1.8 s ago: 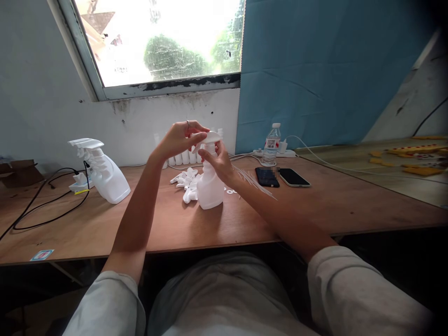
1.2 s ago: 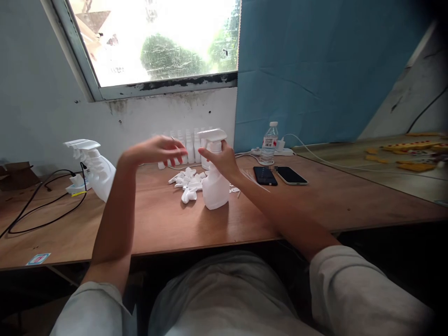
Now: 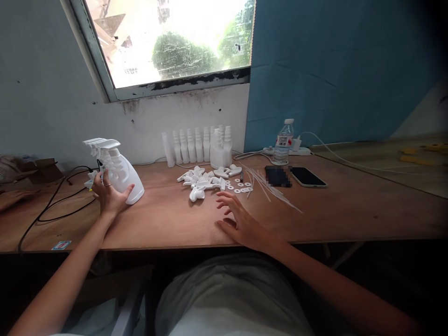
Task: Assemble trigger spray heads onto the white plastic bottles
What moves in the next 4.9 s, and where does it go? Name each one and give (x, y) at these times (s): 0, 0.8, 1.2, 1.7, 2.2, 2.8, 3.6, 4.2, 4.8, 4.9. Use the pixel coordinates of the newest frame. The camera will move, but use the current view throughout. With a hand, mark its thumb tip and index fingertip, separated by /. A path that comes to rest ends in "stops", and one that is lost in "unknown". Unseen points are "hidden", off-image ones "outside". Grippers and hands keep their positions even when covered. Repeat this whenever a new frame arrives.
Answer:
white plastic spray bottle with trigger head: (126, 177) (130, 172) (132, 170) (133, 166) (135, 169) stops
white trigger spray head: (197, 194) (197, 194) (197, 194) (197, 194) (197, 194) (200, 195) (212, 196) stops
small white ring gasket: hidden hidden hidden hidden hidden (233, 185) (218, 184) (213, 189) (211, 192) (211, 192)
right hand: (221, 223)/(216, 205) (221, 221)/(216, 205) (221, 222)/(216, 206) (221, 222)/(216, 206) (221, 220)/(217, 207) (234, 188)/(236, 190) (220, 187)/(219, 184) (215, 193)/(212, 190) (216, 197)/(214, 197) (215, 197)/(213, 197)

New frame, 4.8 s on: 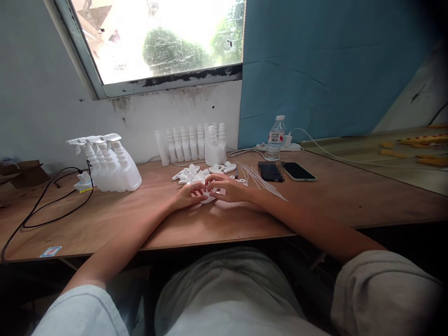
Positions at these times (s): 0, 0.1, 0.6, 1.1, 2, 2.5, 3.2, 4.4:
thin plastic dip tube: hidden hidden hidden hidden (248, 175) (228, 154) (231, 146) hidden
left hand: (208, 199)/(206, 194) (208, 198)/(206, 194) (207, 198)/(205, 194) (207, 198)/(206, 190) (208, 198)/(207, 192) (211, 199)/(212, 191) (211, 198)/(213, 194) (210, 199)/(201, 202)
right hand: (212, 194)/(210, 195) (212, 194)/(209, 195) (212, 194)/(210, 195) (226, 168)/(224, 169) (250, 181)/(257, 182) (226, 160)/(227, 155) (219, 168)/(215, 167) unknown

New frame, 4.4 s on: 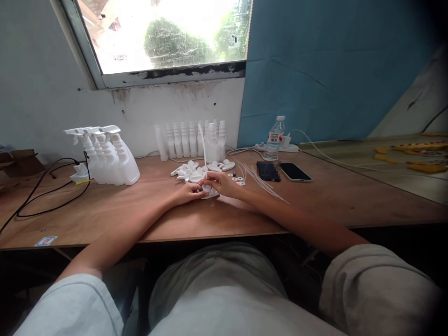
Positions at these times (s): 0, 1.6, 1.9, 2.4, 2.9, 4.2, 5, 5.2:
white plastic bottle: (211, 147) hidden (181, 127) (172, 136) (174, 135) (188, 144) (218, 162) (218, 177)
white trigger spray head: (209, 191) (204, 193) (209, 182) (213, 194) (213, 196) (218, 209) (241, 98) (223, 114)
thin plastic dip tube: hidden (197, 151) (213, 139) (199, 157) (196, 156) (204, 165) hidden hidden

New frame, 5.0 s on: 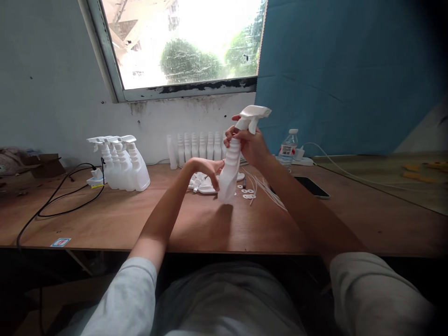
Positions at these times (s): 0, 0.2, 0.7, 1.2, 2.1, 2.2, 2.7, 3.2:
white plastic bottle: (228, 175) (228, 190) (218, 187) (214, 186) stops
white trigger spray head: (253, 115) (235, 129) (218, 136) (214, 140) stops
left hand: (218, 189)/(238, 167) (216, 186)/(232, 177) (225, 136)/(226, 130) (219, 137)/(222, 137) (220, 137)/(221, 137) stops
right hand: (233, 132)/(236, 122) (225, 147)/(226, 138) (212, 155)/(211, 145) (215, 150)/(211, 154) (212, 149)/(213, 150) stops

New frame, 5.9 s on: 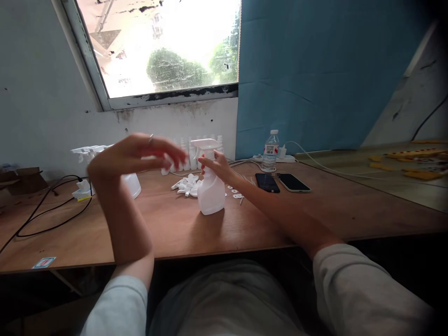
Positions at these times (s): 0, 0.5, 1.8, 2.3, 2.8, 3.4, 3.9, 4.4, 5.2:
white plastic bottle: (211, 191) (208, 191) (136, 180) stops
white trigger spray head: (206, 145) (204, 145) (123, 148) stops
small white ring gasket: hidden hidden hidden hidden hidden hidden (236, 196) (232, 189) (225, 185)
left hand: (173, 168)/(181, 161) (204, 143)/(197, 153) (123, 148)/(119, 149) (124, 145)/(117, 150) (125, 120)/(124, 126) (215, 187)/(209, 185) (216, 193)/(213, 187) (217, 194)/(215, 187) (213, 196)/(214, 190)
right hand: (199, 159)/(203, 159) (196, 158)/(201, 159) (188, 212)/(183, 205) (188, 212)/(183, 205) (194, 196)/(190, 197) (230, 185)/(228, 188) (236, 197)/(236, 196) (233, 191)/(232, 189) (226, 189)/(226, 191)

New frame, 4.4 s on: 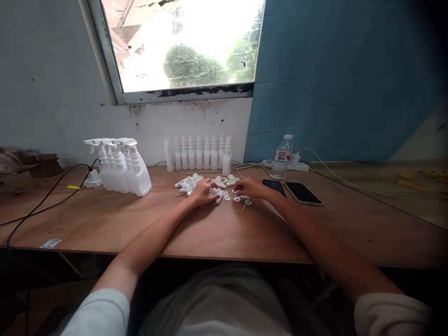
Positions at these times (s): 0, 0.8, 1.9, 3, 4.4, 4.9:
white trigger spray head: (218, 194) (220, 199) (221, 201) stops
thin plastic dip tube: hidden hidden hidden hidden (249, 186) (250, 171)
small white ring gasket: (236, 193) (228, 189) (219, 193) hidden hidden hidden
right hand: (237, 195)/(236, 193) (230, 192)/(229, 195) (227, 193)/(218, 193) (223, 197)/(222, 199) (247, 194)/(254, 199) (249, 177)/(250, 180)

